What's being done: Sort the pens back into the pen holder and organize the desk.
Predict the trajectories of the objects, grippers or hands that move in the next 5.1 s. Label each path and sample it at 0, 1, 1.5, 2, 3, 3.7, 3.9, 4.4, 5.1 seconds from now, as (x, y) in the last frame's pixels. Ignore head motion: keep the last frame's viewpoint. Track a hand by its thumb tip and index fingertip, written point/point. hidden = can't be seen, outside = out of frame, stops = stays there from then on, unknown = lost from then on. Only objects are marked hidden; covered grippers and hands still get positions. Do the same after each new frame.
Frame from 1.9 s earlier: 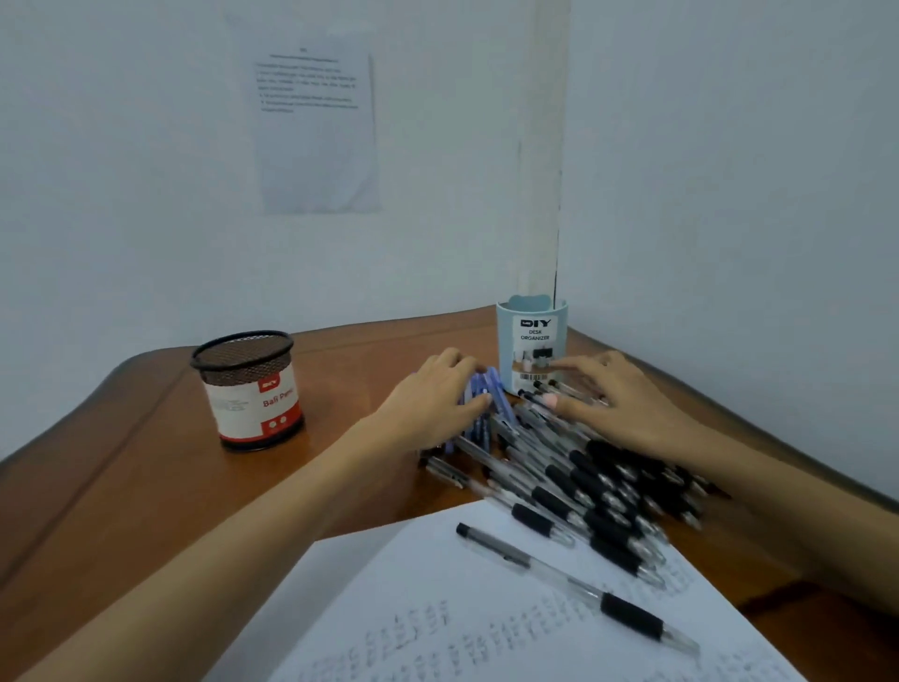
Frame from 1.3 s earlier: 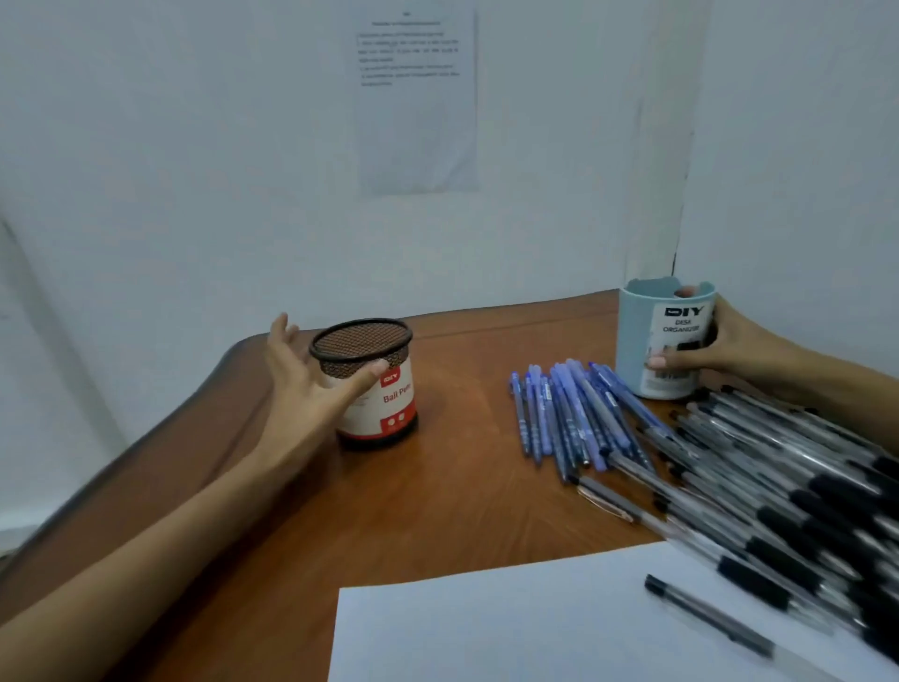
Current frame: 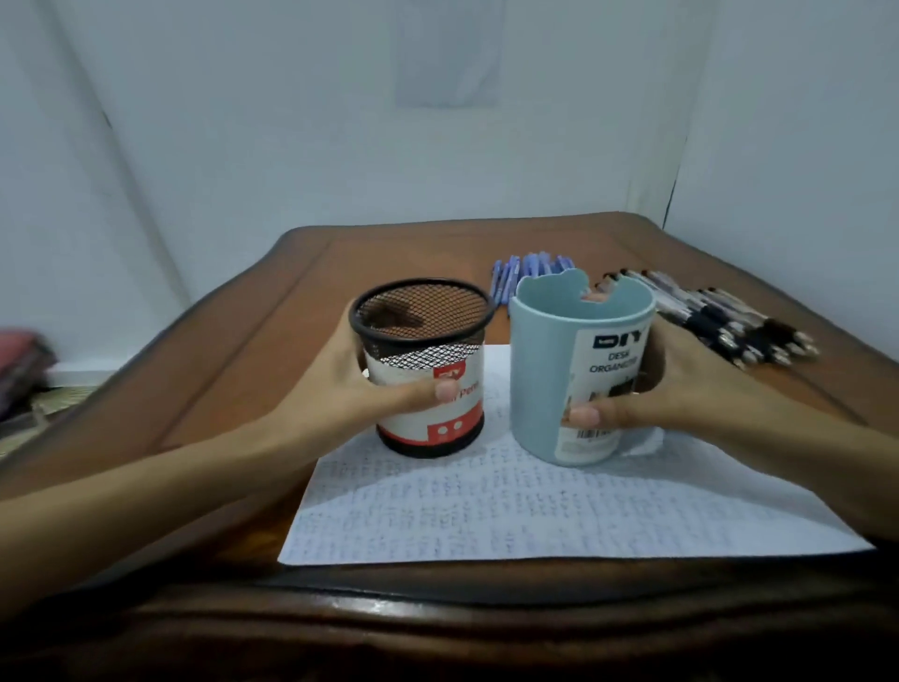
black mesh pen holder: (424, 370) (420, 349) stops
light blue desk organizer cup: (579, 370) (578, 360) (578, 360) (578, 360) (578, 360) (578, 360) (578, 360) (578, 360) (601, 375)
bunch of blue pens: (530, 271) (530, 271) (530, 271) (517, 272) (515, 264) (632, 42) outside (624, 106) (594, 201)
left hand: (461, 400)/(427, 311) (429, 119)/(445, 149) (459, 238)/(464, 246) (444, 255)/(449, 253) (421, 293)/(423, 273) (364, 106)/(404, 125) (428, 7)/(496, 67) (600, 421)/(549, 331) (647, 404)/(606, 312)
right hand: (578, 438)/(554, 303) (560, 195)/(576, 180) (475, 262)/(539, 234) (483, 279)/(534, 234) (486, 276)/(504, 258) (571, 25)/(589, 9) outside (540, 81)/(575, 35) (534, 227)/(536, 197)

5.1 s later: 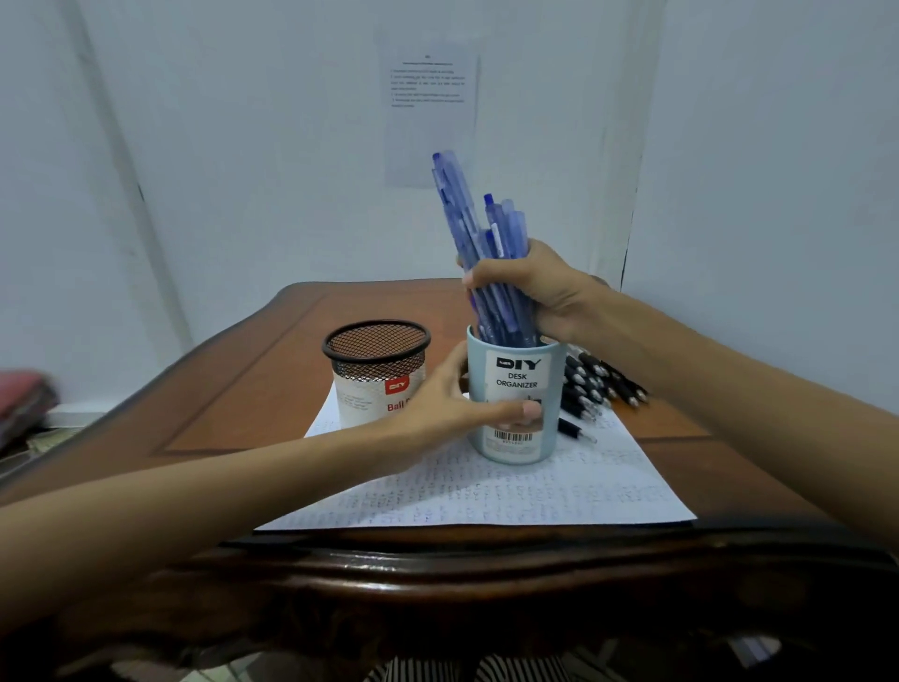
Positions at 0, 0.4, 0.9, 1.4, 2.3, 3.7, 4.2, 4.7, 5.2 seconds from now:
light blue desk organizer cup: (515, 397) (515, 399) (512, 401) (515, 402) (498, 317) (484, 294) stops
bunch of blue pens: (494, 267) (526, 307) (522, 316) (519, 321) (504, 243) (487, 258) stops
bunch of black pens: (597, 382) (597, 382) (597, 382) (597, 382) (597, 382) (597, 382) (584, 370) (588, 368) (567, 361)
left hand: (536, 412)/(516, 347) (538, 421)/(518, 348) (534, 419)/(514, 351) (527, 418)/(517, 358) (469, 439)/(466, 389) (509, 373)/(497, 357) (540, 338)/(513, 338) (590, 358)/(528, 332) (553, 360)/(512, 326)
right hand: (459, 284)/(459, 263) (486, 233)/(503, 240) (538, 238)/(478, 242) (550, 289)/(492, 246) (497, 322)/(485, 280) (578, 293)/(611, 294) (577, 353)/(616, 336) (595, 357)/(623, 332) (572, 365)/(610, 338)

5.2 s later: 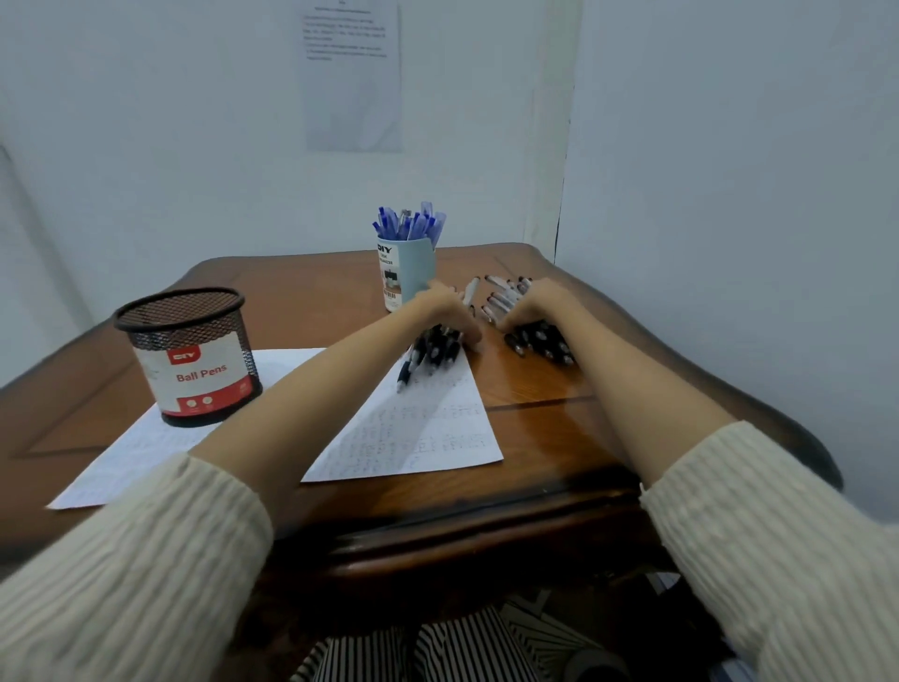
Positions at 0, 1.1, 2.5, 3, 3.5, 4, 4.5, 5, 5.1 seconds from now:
bunch of black pens: (492, 329) (461, 311) (235, 64) outside (2, 206) outside (38, 240) (62, 261) (61, 262)
left hand: (477, 329)/(438, 296) (453, 322)/(431, 300) (270, 6)/outside (62, 99)/outside (137, 196)/(62, 153) (142, 203)/(60, 150) (133, 183)/(93, 165) (47, 151)/(80, 151) (45, 160)/(72, 156)
right hand: (497, 333)/(534, 304) (493, 324)/(519, 302) (388, 109)/(378, 127) (145, 168)/(218, 177) (143, 214)/(195, 185) (144, 223)/(177, 199) (141, 214)/(177, 197) (126, 196)/(161, 194) (115, 184)/(138, 210)

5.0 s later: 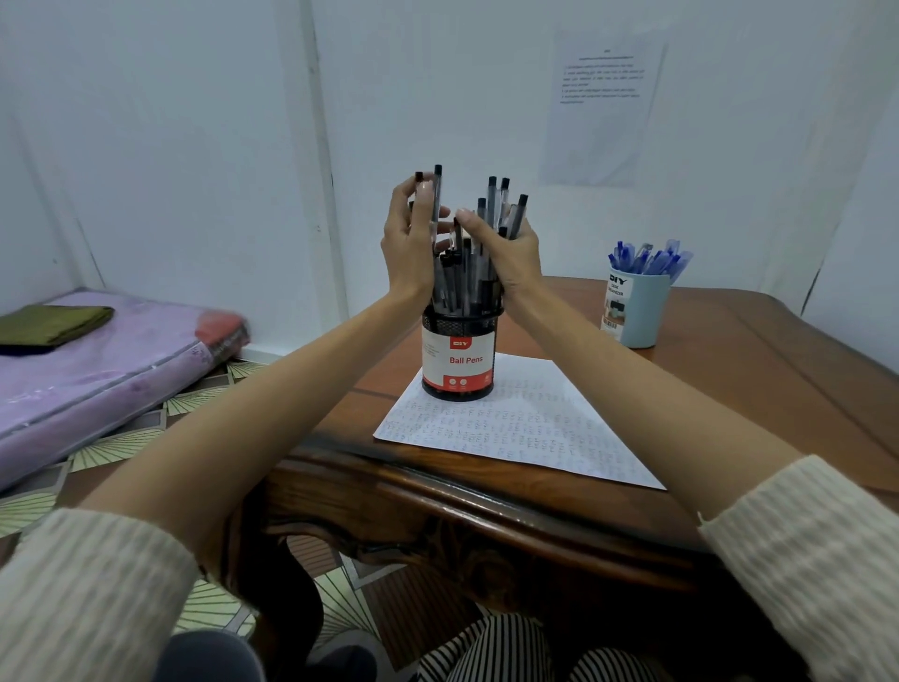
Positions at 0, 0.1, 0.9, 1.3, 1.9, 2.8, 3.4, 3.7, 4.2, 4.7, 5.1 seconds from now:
black mesh pen holder: (459, 354) (459, 354) (459, 354) (488, 348) (543, 342) stops
bunch of black pens: (468, 263) (466, 264) (464, 272) (492, 267) (556, 267) stops
left hand: (425, 185)/(432, 185) (417, 190)/(426, 188) (424, 211)/(458, 246) (451, 199)/(497, 247) (596, 172)/(604, 171) (573, 273)/(545, 233) (568, 253)/(566, 217) (570, 247)/(556, 201) (589, 197)/(605, 226) (580, 235)/(551, 203) (570, 298)/(550, 238)
right hand: (455, 218)/(470, 218) (454, 209)/(456, 228) (482, 311)/(500, 276) (497, 365)/(497, 305) (547, 361)/(552, 309) (545, 360)/(551, 305) (546, 361)/(552, 308) (538, 364)/(551, 305) (539, 366)/(550, 308) (541, 365)/(551, 307) (542, 367)/(545, 321)

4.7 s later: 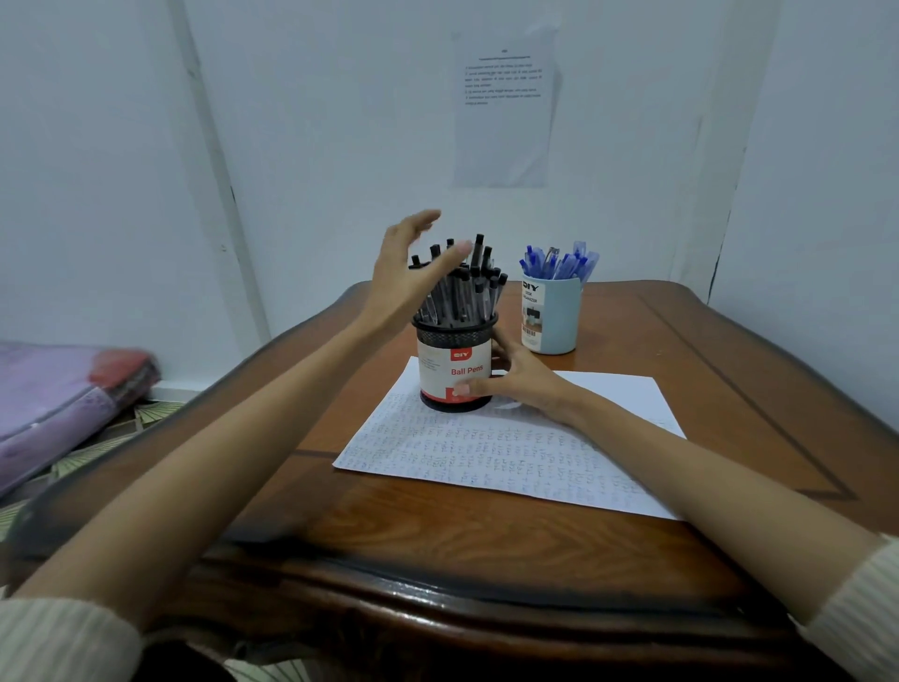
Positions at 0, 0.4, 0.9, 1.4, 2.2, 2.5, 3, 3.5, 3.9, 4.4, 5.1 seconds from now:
left hand: (473, 248)/(445, 213) (470, 318)/(454, 249) (477, 262)/(450, 205) (467, 306)/(465, 277) (481, 314)/(472, 282) (468, 337)/(472, 283) (496, 306)/(433, 250) (458, 258)/(449, 223) (492, 224)/(504, 249) (472, 247)/(495, 237) (459, 237)/(498, 274)
right hand: (455, 389)/(462, 322) (457, 390)/(458, 338) (456, 391)/(460, 342) (456, 391)/(461, 337) stops

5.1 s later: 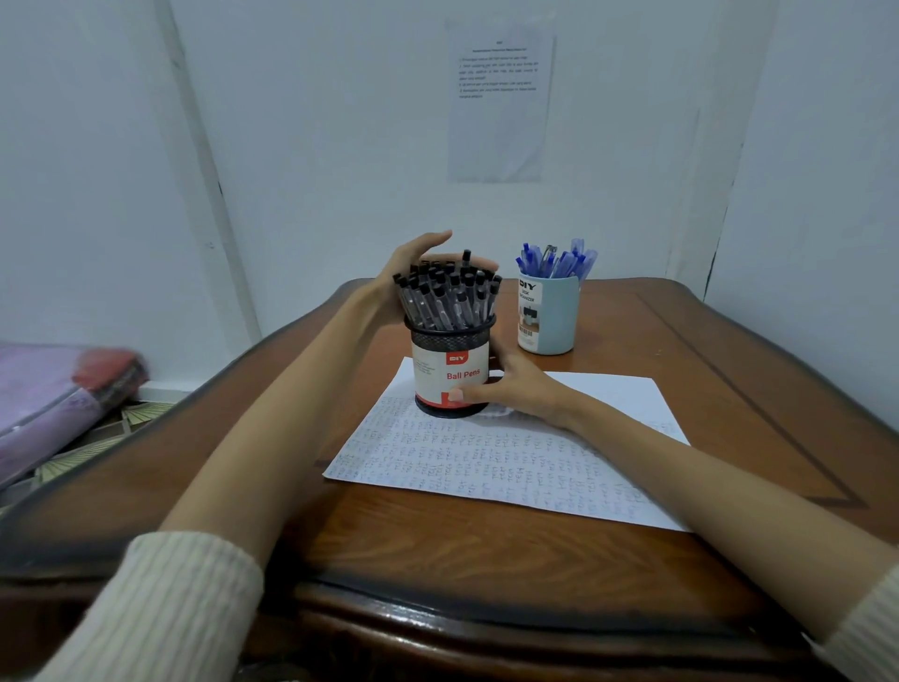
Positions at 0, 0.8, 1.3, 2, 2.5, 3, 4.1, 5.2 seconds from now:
black mesh pen holder: (451, 370) (451, 371) (452, 369) (450, 370) (455, 367) (452, 368) (462, 319) (476, 307)
bunch of black pens: (449, 295) (449, 296) (451, 295) (450, 296) (458, 291) (449, 294) (462, 252) (476, 257)
left hand: (454, 236)/(494, 274) (440, 241)/(479, 222) (474, 211)/(509, 258) (423, 262)/(457, 285) (479, 321)/(460, 254) (464, 351)/(458, 311) (480, 321)/(453, 273) (492, 302)/(452, 281)
right hand: (449, 394)/(455, 336) (448, 393)/(453, 335) (448, 393)/(456, 336) (448, 394)/(454, 336) (450, 391)/(459, 333) (462, 403)/(459, 349) (525, 315)/(576, 286) (537, 313)/(576, 286)

